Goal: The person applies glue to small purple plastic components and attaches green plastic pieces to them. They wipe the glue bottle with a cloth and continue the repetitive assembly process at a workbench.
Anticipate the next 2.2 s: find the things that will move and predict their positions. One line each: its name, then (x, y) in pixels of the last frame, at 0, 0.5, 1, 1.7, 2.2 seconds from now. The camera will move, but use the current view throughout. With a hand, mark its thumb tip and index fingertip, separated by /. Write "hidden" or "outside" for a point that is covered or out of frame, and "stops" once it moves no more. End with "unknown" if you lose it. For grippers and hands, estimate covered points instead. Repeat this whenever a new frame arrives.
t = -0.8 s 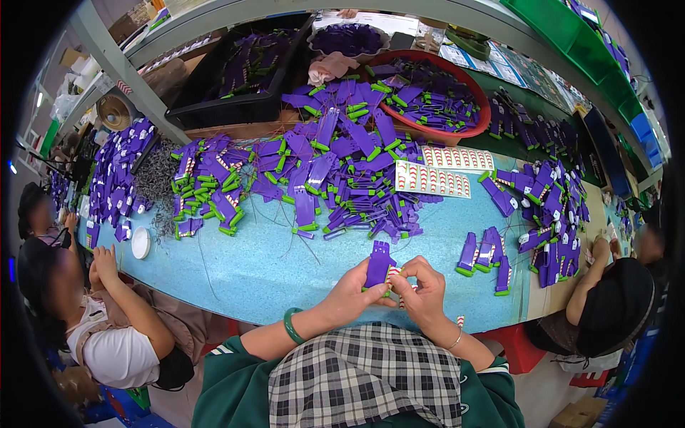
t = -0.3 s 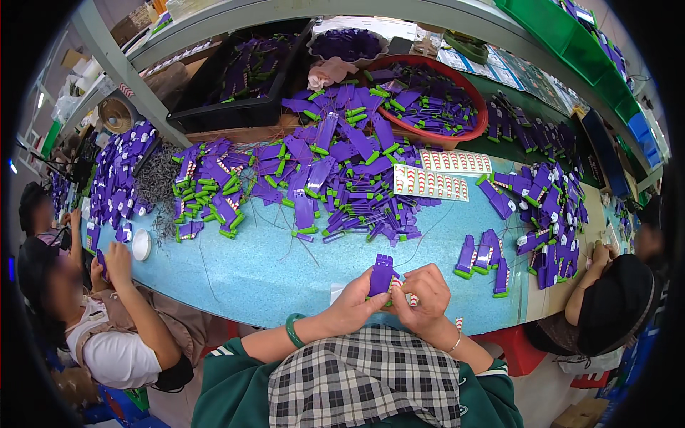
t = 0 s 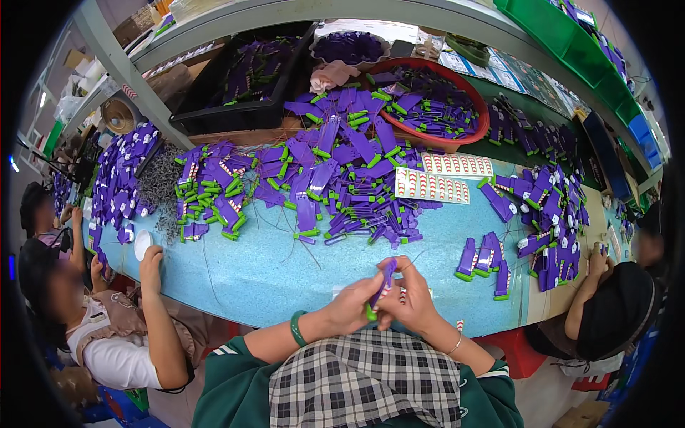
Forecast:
purple plastic piece with green end and red-white sticker: (382, 288) (377, 284) (387, 299) (392, 297) (412, 266)
left hand: (379, 276)/(394, 298) (381, 292)/(374, 280) (376, 300)/(379, 307) (383, 296)/(384, 294) (376, 252)/(378, 240)
right hand: (375, 296)/(384, 276) (409, 266)/(393, 259) (388, 278)/(393, 284) (408, 292)/(409, 291) (413, 281)/(408, 264)

